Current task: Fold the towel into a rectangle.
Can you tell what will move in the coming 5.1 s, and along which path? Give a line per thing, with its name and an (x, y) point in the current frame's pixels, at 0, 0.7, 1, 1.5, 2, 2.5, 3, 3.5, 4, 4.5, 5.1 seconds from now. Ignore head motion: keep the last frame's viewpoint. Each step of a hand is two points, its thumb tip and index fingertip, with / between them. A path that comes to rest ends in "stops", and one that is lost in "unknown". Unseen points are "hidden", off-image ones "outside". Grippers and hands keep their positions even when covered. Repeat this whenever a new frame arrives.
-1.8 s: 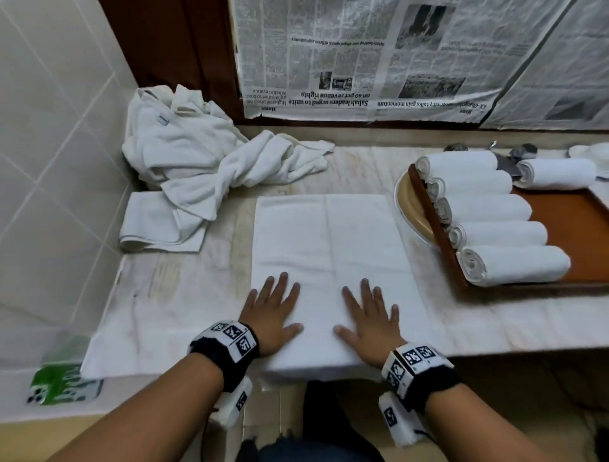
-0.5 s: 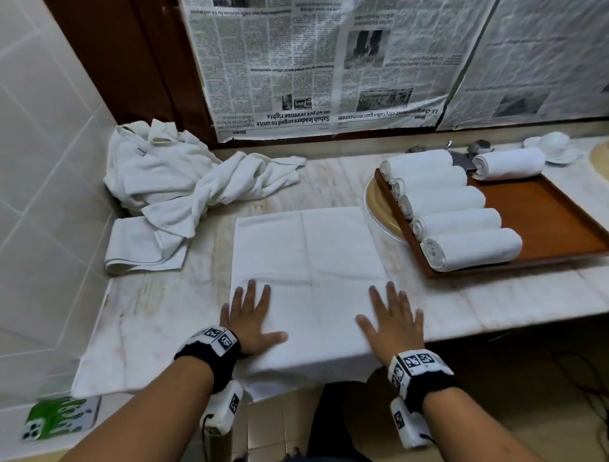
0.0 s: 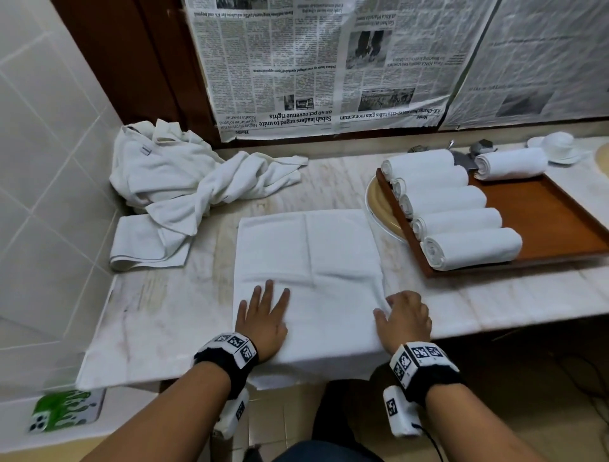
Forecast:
white hand towel: (310, 291) (295, 297) (294, 293) (296, 297) (283, 308) (279, 301) (278, 301) (280, 296) (278, 313) (307, 343) (339, 295)
left hand: (281, 324)/(285, 289) (297, 299)/(282, 278) (310, 291)/(284, 273) (294, 297)/(273, 278) (279, 354)/(275, 359) (234, 324)/(238, 339) (229, 324)/(233, 337) (244, 322)/(232, 300) (272, 262)/(268, 244) (288, 319)/(278, 319) (295, 215)/(294, 214)
right hand: (378, 310)/(389, 300) (308, 300)/(292, 284) (321, 278)/(298, 263) (285, 265)/(264, 247) (277, 248)/(279, 256) (268, 236)/(277, 240) (260, 240)/(275, 239) (279, 251)/(289, 232) (281, 267)/(304, 251) (325, 318)/(334, 304) (362, 205)/(362, 207)

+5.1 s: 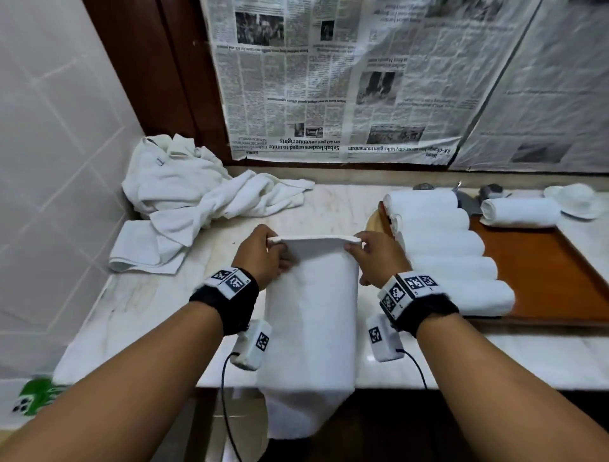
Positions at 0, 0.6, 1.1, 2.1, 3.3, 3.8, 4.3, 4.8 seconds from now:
white hand towel: (311, 329) (314, 262) (312, 257) (319, 288) (319, 309) (319, 317) (322, 327) (318, 287)
left hand: (280, 242)/(278, 241) (306, 232)/(297, 203) (303, 241)/(300, 206) (296, 334)/(295, 298) (261, 391)/(271, 374) (292, 407)/(275, 413) (295, 422)/(272, 387) (287, 304)/(273, 286)
right hand: (347, 240)/(348, 242) (317, 222)/(329, 195) (313, 247)/(320, 220) (317, 337)/(332, 299) (349, 391)/(366, 401) (341, 393)/(351, 408) (351, 382)/(362, 381) (338, 309)/(359, 294)

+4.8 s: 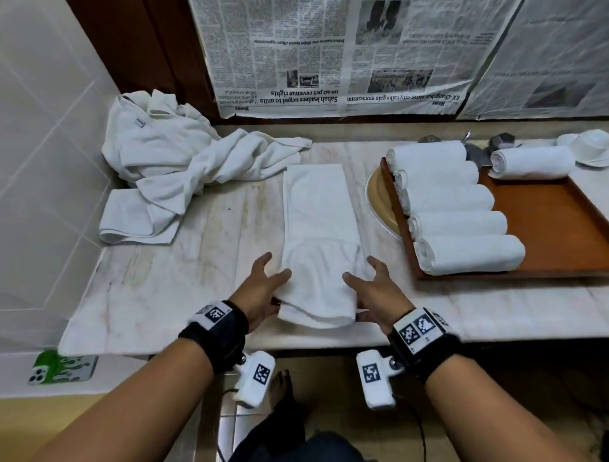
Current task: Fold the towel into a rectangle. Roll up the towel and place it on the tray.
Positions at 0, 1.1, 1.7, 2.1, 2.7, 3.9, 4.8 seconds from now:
white hand towel: (321, 250) (314, 279) (315, 269) (314, 266) (313, 269) (316, 276) (316, 277)
left hand: (289, 268)/(274, 251) (288, 237)/(283, 218) (281, 212)/(271, 218) (290, 220)/(280, 201) (286, 259)/(284, 235) (266, 376)/(286, 339) (291, 351)/(293, 337)
right hand: (342, 272)/(363, 255) (324, 233)/(338, 218) (333, 216)/(341, 219) (321, 225)/(327, 195) (336, 269)/(345, 239) (364, 355)/(354, 339) (360, 342)/(351, 328)

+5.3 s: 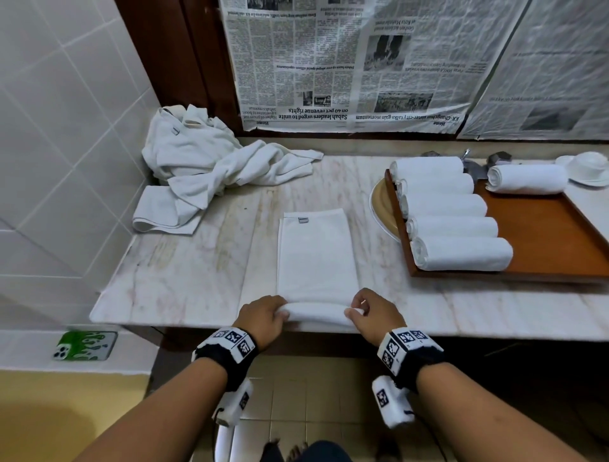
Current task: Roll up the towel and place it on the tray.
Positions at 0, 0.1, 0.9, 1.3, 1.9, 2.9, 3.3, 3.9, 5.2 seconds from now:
white hand towel: (317, 271) (316, 271) (315, 279) (312, 281) (311, 283) (302, 279) (305, 287) (298, 289) (304, 292)
left hand: (287, 309)/(285, 307) (286, 305)/(283, 305) (287, 326)/(292, 310) (288, 298)/(282, 299) (288, 359)/(299, 312) (307, 321)/(296, 299) (303, 298)/(292, 299) (309, 315)/(292, 297) (281, 288)/(261, 297)
right hand: (348, 308)/(355, 309) (347, 306)/(351, 308) (343, 316)/(340, 309) (346, 341)/(338, 310) (329, 323)/(326, 301) (326, 334)/(325, 310) (327, 321)/(323, 301) (324, 349)/(317, 303) (304, 319)/(322, 295)

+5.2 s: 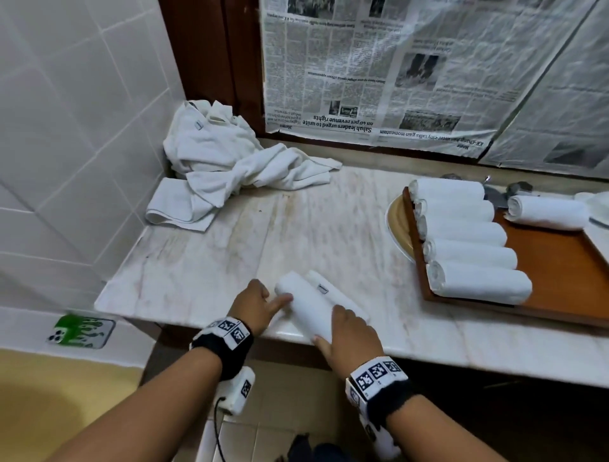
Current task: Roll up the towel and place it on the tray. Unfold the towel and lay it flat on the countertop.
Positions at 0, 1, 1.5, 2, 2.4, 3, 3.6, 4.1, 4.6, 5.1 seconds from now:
white hand towel: (314, 305) (514, 232) (508, 250) (508, 249) (503, 249) (510, 247) (519, 244) (538, 242) stops
left hand: (292, 298)/(270, 305) outside (559, 224)/(531, 227) (564, 220)/(524, 223) (548, 219)/(517, 227) (560, 223)/(516, 222) (557, 211)/(529, 213) (369, 190)/(364, 197) (233, 194)/(223, 177) (242, 64)/(251, 69)
right hand: (313, 333)/(332, 309) (591, 263)/(586, 202) (593, 254)/(580, 227) (587, 233)/(582, 226) (572, 224)/(577, 225) (587, 240)/(592, 226) (592, 227)/(604, 216) (446, 187)/(449, 183) (276, 224)/(277, 218) (263, 126)/(267, 111)

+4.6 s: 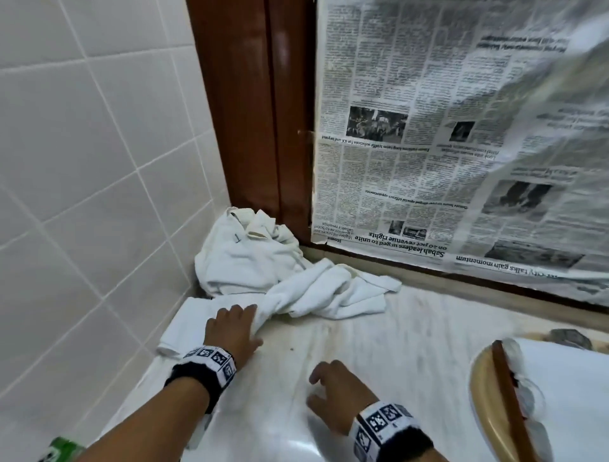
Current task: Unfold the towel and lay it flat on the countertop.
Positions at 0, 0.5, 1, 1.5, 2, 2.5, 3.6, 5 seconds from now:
white hand towel: (324, 291) (317, 298) (355, 357) (330, 381) outside outside outside (346, 425)
left hand: (259, 330)/(252, 303) (277, 226)/(288, 229) (299, 406)/(313, 359) outside/(282, 456) outside outside/(289, 410) (348, 403)/(327, 343) (339, 432)/(336, 388)
right hand: (307, 398)/(310, 380) (300, 281)/(308, 263) outside/(346, 389) outside/(367, 417) outside outside (373, 402)/(398, 372) (360, 442)/(377, 389)

